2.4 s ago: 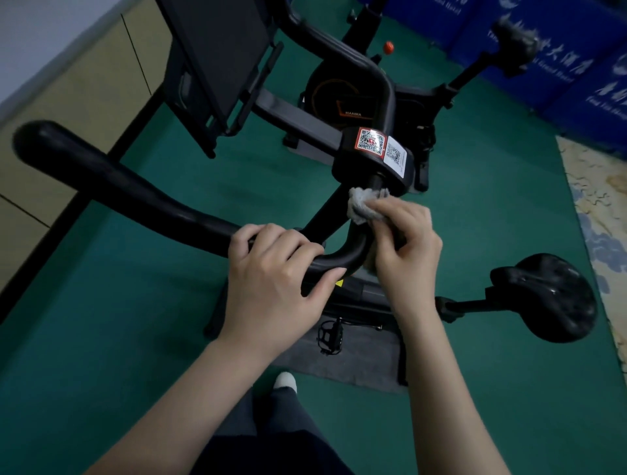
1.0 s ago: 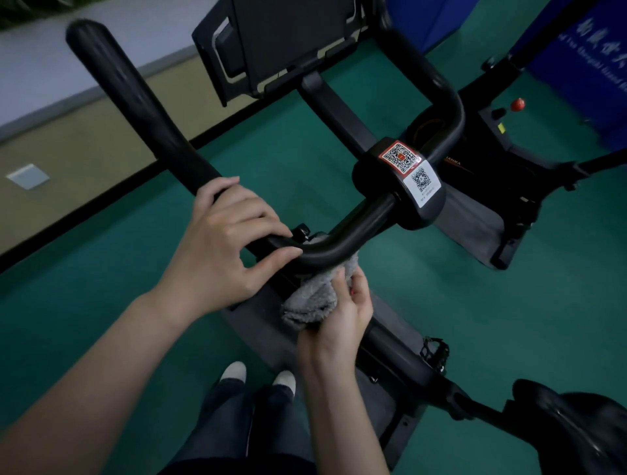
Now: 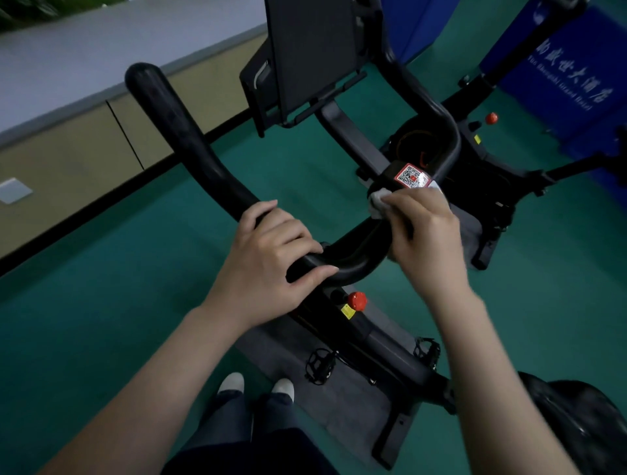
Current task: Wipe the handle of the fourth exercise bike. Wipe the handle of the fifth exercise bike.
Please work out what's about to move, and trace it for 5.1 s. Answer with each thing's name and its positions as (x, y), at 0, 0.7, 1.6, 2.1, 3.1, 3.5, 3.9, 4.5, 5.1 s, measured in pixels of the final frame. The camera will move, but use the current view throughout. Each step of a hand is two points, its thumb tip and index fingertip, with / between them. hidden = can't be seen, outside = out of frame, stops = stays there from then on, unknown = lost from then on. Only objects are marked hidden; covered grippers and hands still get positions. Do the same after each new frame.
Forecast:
grey cleaning cloth: (380, 203) (336, 252) (366, 253) (374, 259) outside outside hidden hidden hidden
left hand: (337, 261)/(319, 252) (326, 276)/(302, 236) (323, 272)/(303, 234) (337, 263)/(311, 232) outside outside unknown
right hand: (389, 207)/(383, 205) (335, 247)/(325, 249) (376, 241)/(368, 230) (381, 244)/(374, 233) outside unknown

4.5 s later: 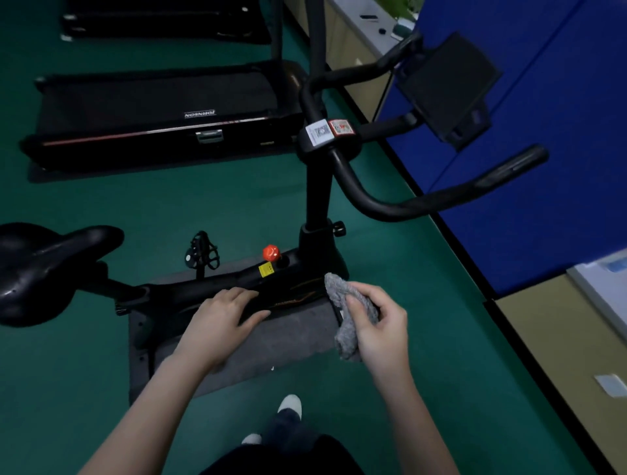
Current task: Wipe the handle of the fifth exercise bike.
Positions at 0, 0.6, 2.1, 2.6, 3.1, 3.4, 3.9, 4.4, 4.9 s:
grey cleaning cloth: (346, 310) (371, 217) (339, 161) (334, 160) (347, 171) (357, 185) (339, 203) (309, 185) (314, 200)
left hand: (268, 311)/(257, 291) (308, 218)/(298, 206) (328, 169)/(340, 129) (329, 163)/(338, 127) (327, 168)/(346, 140) (335, 176)/(346, 156) (332, 175)/(348, 156) (329, 154)/(341, 153) (329, 154)/(341, 154)
right hand: (347, 298)/(341, 287) (375, 211)/(373, 195) (341, 157)/(339, 148) (338, 158)/(334, 150) (347, 180)/(344, 170) (362, 182)/(365, 175) (343, 200)/(350, 193) (329, 182)/(332, 174) (329, 190)/(338, 190)

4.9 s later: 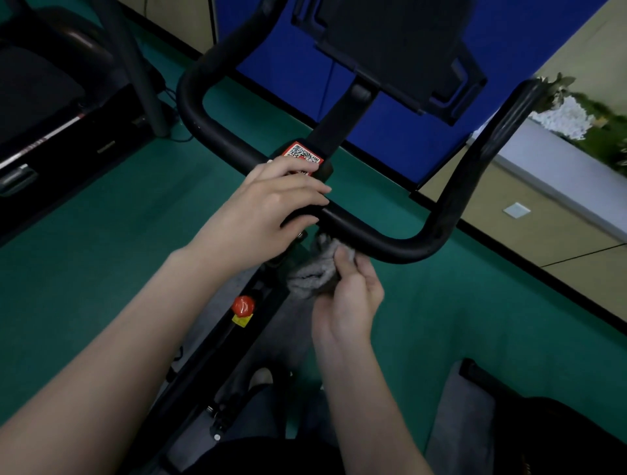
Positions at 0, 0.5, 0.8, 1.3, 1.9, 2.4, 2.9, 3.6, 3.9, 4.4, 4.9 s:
grey cleaning cloth: (315, 272) (360, 289) (352, 288) (394, 291) (432, 249) (381, 239) (417, 245) (425, 223) (447, 216) (454, 235) (451, 239)
left hand: (318, 216)/(325, 200) (351, 239)/(353, 211) (361, 240)/(361, 214) (363, 239)/(362, 216) (363, 238)/(360, 215) (362, 239)/(361, 215) (362, 241)/(359, 215) (375, 244)/(362, 216) (411, 247)/(392, 222) (418, 254)/(406, 239) (420, 252)/(406, 239)
right hand: (329, 251)/(334, 239) (373, 270)/(378, 259) (369, 271)/(376, 262) (418, 276)/(427, 267) (431, 248)/(429, 234) (390, 215)/(371, 212) (392, 227)/(384, 229) (427, 206)/(413, 212) (462, 220)/(454, 206) (464, 238)/(470, 229) (457, 244)/(464, 230)

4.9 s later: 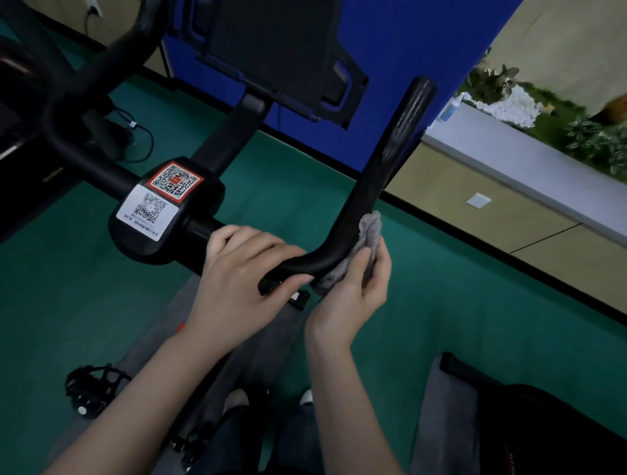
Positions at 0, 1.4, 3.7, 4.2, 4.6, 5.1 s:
grey cleaning cloth: (359, 248) (349, 188) hidden hidden hidden (398, 172)
left hand: (312, 269)/(303, 254) (349, 254)/(331, 240) (366, 212)/(349, 195) (367, 214)/(354, 192) (367, 210)/(354, 188) (374, 188)/(363, 168)
right hand: (365, 253)/(372, 237) (363, 195)/(350, 186) unknown

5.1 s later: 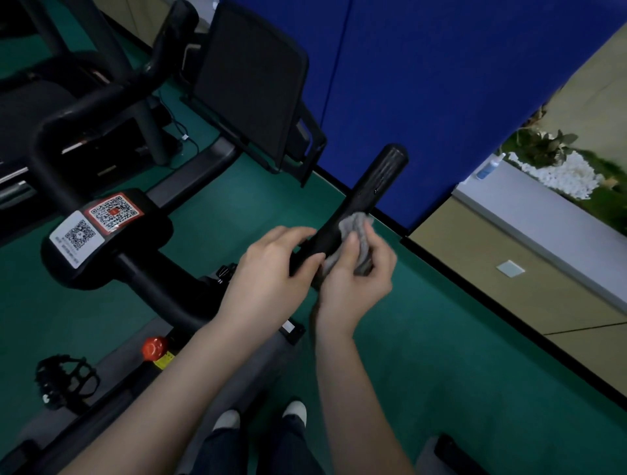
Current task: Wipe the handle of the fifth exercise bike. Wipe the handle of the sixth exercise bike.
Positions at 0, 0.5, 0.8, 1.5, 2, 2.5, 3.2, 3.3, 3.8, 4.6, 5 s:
grey cleaning cloth: (352, 241) (384, 183) (369, 165) (368, 157) (416, 161) (402, 174) (368, 243) (364, 255) (388, 360) outside outside
left hand: (319, 253)/(317, 229) (331, 247)/(327, 220) (332, 249)/(325, 223) (342, 238)/(330, 215) (353, 222)/(348, 196) (352, 222)/(347, 193) (349, 224)/(347, 197) (344, 225)/(341, 198) (346, 281)/(351, 253) (499, 471)/(491, 421) (473, 428)/(458, 380)
right hand: (355, 239)/(362, 224) (382, 188)/(383, 170) (350, 193)/(342, 196) (360, 160)/(360, 170) (401, 132)/(393, 138) (417, 155)/(407, 148) (377, 212)/(365, 206) (371, 223)/(362, 218) (394, 337)/(390, 329) outside outside

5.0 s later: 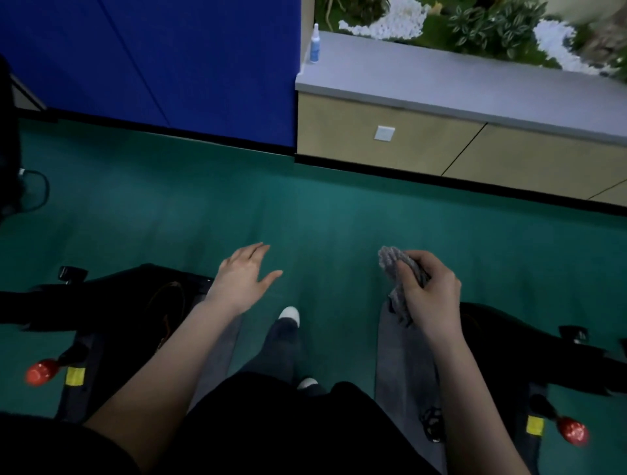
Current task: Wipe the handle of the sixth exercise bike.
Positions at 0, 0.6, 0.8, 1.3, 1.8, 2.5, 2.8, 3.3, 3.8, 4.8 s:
grey cleaning cloth: (396, 276) (337, 137) (329, 113) (320, 42) (229, 18) outside outside outside outside outside
left hand: (280, 269)/(267, 241) (275, 161)/(260, 150) (263, 150)/(248, 149) (263, 90)/(245, 95) (195, 67)/(177, 76) (91, 43)/(77, 60) (60, 17)/(49, 39) (11, 15)/(9, 49) outside outside
right hand: (401, 263)/(396, 257) (336, 124)/(332, 122) (326, 101)/(323, 100) (313, 32)/(309, 34) (220, 8)/(217, 10) outside outside outside outside outside

